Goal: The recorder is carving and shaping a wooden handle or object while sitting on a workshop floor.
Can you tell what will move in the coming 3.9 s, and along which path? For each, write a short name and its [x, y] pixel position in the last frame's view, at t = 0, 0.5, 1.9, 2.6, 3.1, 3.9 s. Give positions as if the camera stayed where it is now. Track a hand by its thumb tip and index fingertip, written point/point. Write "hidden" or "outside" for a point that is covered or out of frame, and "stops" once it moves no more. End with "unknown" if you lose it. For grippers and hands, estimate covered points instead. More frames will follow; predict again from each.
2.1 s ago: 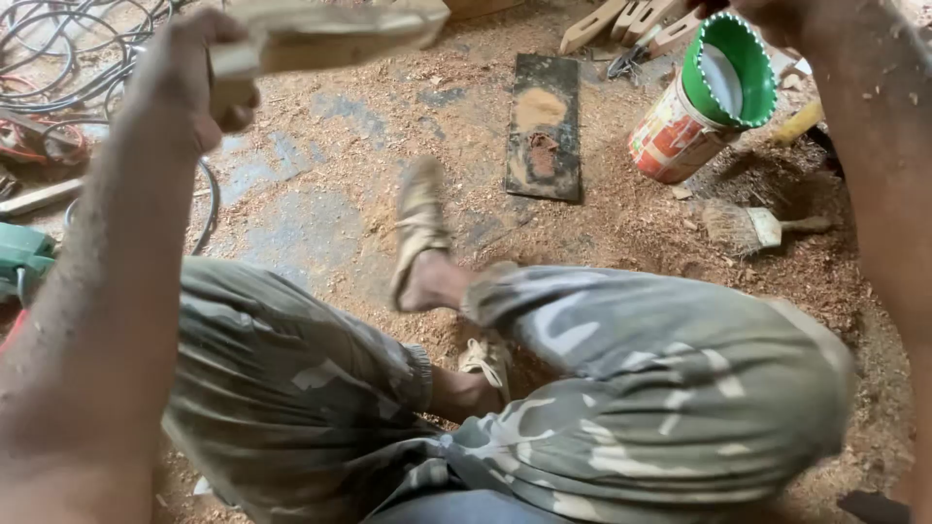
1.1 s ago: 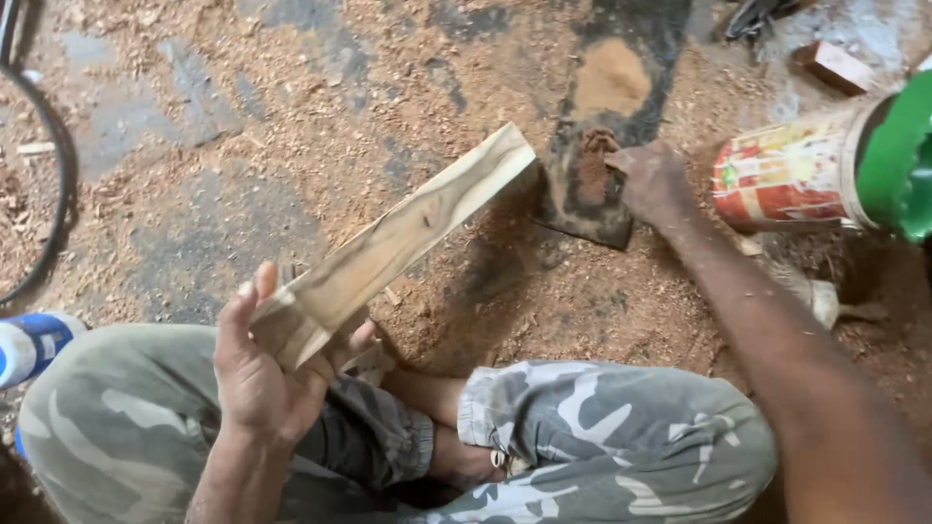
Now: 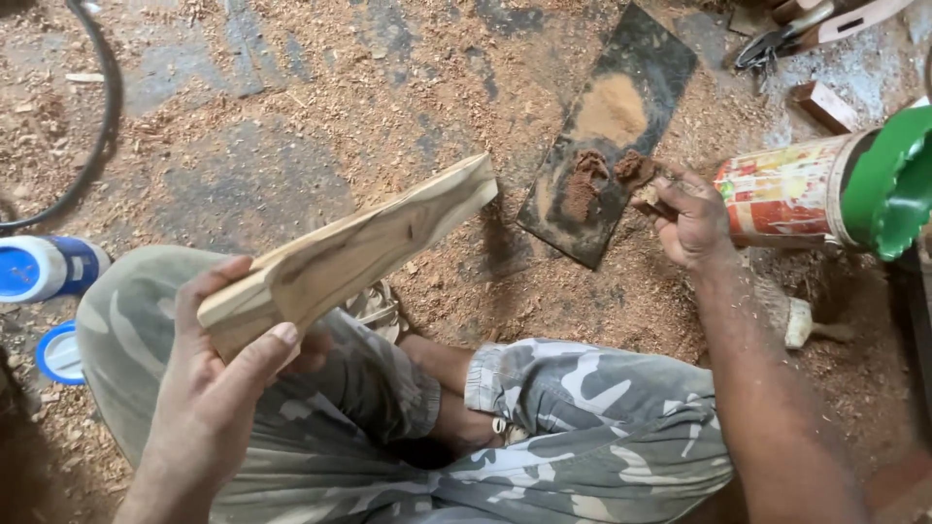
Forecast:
curved carved wooden piece: [357, 250] [360, 253] [341, 262] stops
small scraper with brown filler: [645, 189] [592, 225] hidden hidden hidden hidden
left hand: [286, 328]/[244, 260] [291, 345]/[271, 290] [306, 373]/[270, 317] stops
right hand: [661, 180]/[656, 161] [605, 220]/[586, 191] [364, 331]/[342, 291] [401, 322]/[373, 289] [407, 321]/[362, 288] [371, 334]/[344, 297]

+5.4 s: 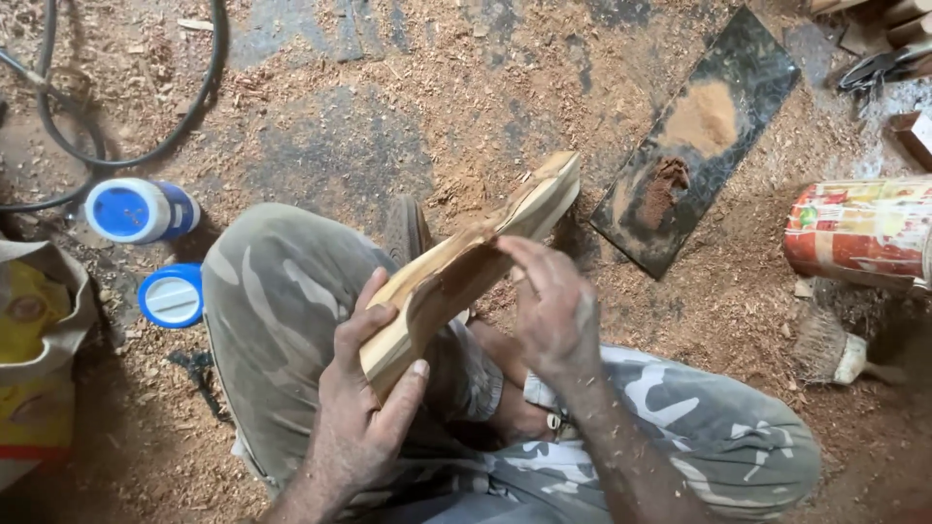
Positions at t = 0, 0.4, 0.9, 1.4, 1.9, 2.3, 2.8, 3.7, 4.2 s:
curved carved wooden piece: [466, 262] [469, 259] [471, 259] [472, 254] [498, 275] [483, 271] [467, 265] [461, 263] [462, 256]
small scraper with brown filler: hidden hidden [515, 272] [457, 295] [541, 287] [526, 305] hidden hidden hidden
left hand: [415, 365]/[388, 307] [419, 364]/[391, 309] [417, 363]/[391, 308] [422, 365]/[398, 306] [439, 414]/[448, 367] [437, 389]/[439, 349] [409, 369]/[393, 315] [410, 365]/[397, 315] [406, 361]/[394, 313]
right hand: [524, 264]/[507, 245] [462, 324]/[446, 300] [533, 272]/[521, 255] [483, 318]/[467, 300] [565, 279]/[547, 267] [545, 318]/[520, 298] [504, 310]/[510, 286] [495, 302]/[495, 281] [500, 306]/[493, 286]

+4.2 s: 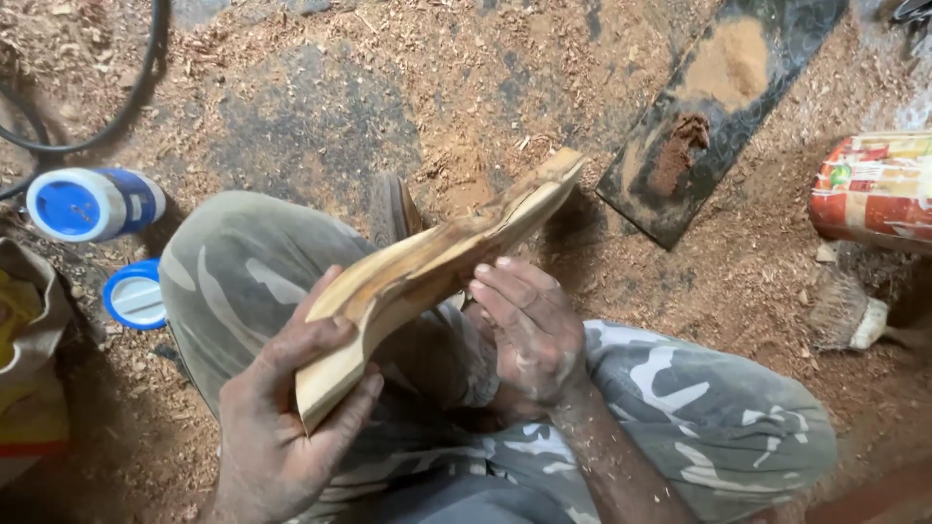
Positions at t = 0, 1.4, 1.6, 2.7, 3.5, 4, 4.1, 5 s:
curved carved wooden piece: [437, 265] [439, 278] [439, 280] [450, 289] [579, 277] [636, 295] [633, 284] [419, 270]
small scraper with brown filler: hidden hidden hidden [550, 277] [659, 348] [811, 368] [810, 372] [544, 249]
left hand: [378, 389]/[358, 339] [379, 393]/[358, 341] [381, 395]/[358, 345] [377, 419]/[371, 374] [608, 468]/[595, 380] [522, 139]/[592, 91] [539, 121]/[580, 98] [337, 347]/[347, 351]
right hand: [488, 311]/[479, 291] [504, 306]/[483, 291] [504, 300]/[487, 287] [553, 312]/[541, 299] [684, 391]/[679, 332] [816, 410]/[850, 369] [807, 409]/[848, 373] [571, 269]/[561, 239]

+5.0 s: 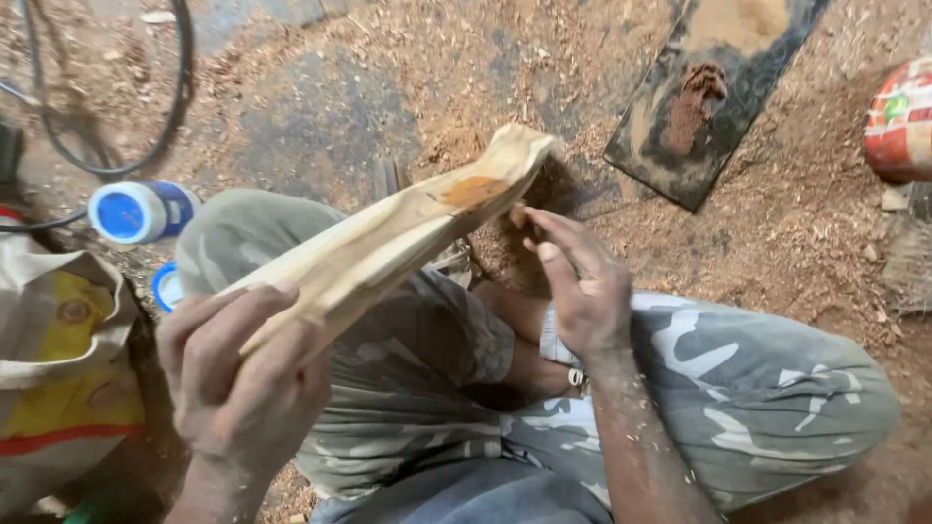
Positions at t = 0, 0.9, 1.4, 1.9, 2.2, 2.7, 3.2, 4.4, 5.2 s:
curved carved wooden piece: [386, 245] [390, 229] [392, 235] [395, 220] [395, 233] [394, 230] [388, 235] [387, 244] [383, 232]
small scraper with brown filler: [524, 223] [458, 226] [471, 222] hidden hidden hidden hidden hidden hidden
left hand: [316, 319]/[316, 318] [330, 314]/[308, 315] [332, 319]/[312, 317] [331, 314]/[311, 314] [332, 316]/[309, 311] stops
right hand: [552, 239]/[543, 211] [467, 257]/[459, 234] [473, 255]/[463, 235] [469, 251]/[455, 231] [473, 251]/[452, 238] [464, 260]/[438, 246] [467, 280]/[435, 263] [492, 250]/[456, 238] [450, 281]/[413, 265]

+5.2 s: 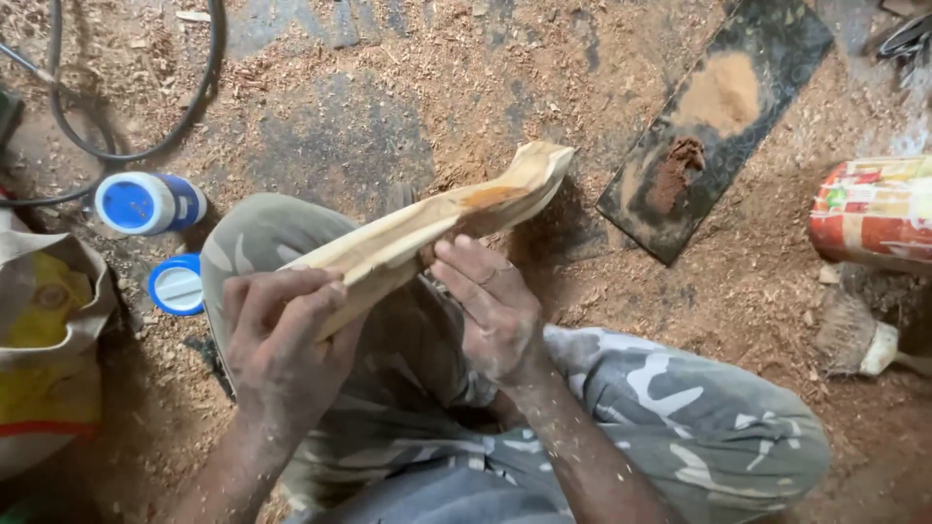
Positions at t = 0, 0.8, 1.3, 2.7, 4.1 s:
curved carved wooden piece: [422, 236] [421, 247] [422, 241] [423, 245] [405, 260]
left hand: [363, 313]/[343, 301] [362, 315]/[347, 305] [363, 314]/[347, 302] [362, 311]/[330, 291] [362, 318]/[301, 323]
right hand: [475, 287]/[445, 269] [494, 275]/[473, 261] [454, 289]/[437, 272] [446, 314]/[420, 300] [404, 344]/[371, 323]

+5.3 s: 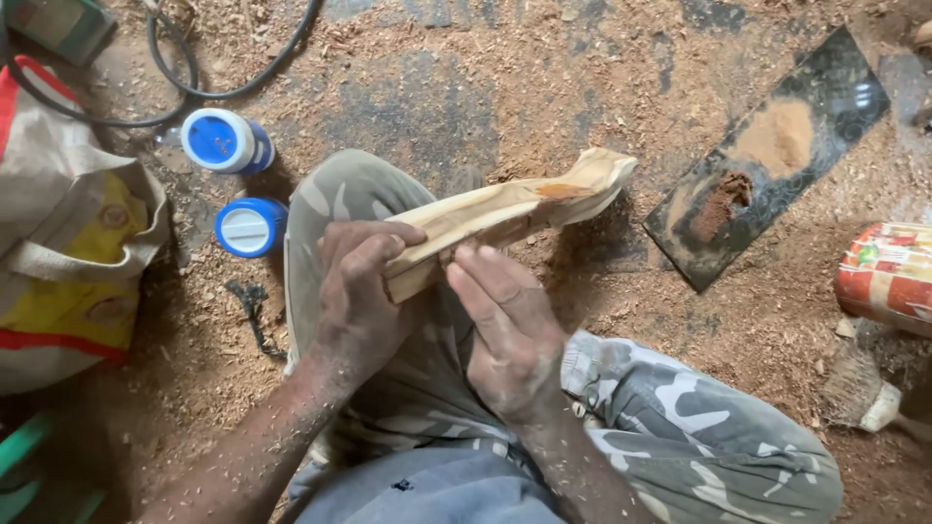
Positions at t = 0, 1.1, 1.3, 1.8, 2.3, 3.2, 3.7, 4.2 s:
curved carved wooden piece: [492, 218] [494, 215] [505, 214] [503, 220] [511, 223] [504, 226] [503, 221] [499, 231]
small scraper with brown filler: hidden hidden hidden hidden hidden [580, 230] [491, 269] hidden
left hand: [439, 270]/[394, 250] [435, 271]/[394, 250] [433, 267]/[393, 246] [444, 271]/[394, 247] [438, 266]/[398, 246] [431, 276]/[413, 254] [458, 299]/[413, 259] [439, 283]/[397, 264]
right hand: [491, 298]/[465, 269] [476, 312]/[451, 277] [479, 315]/[447, 283] [483, 300]/[457, 274] [497, 295]/[474, 268] [598, 235]/[594, 212] [518, 284]/[500, 259] [525, 338]/[498, 309]

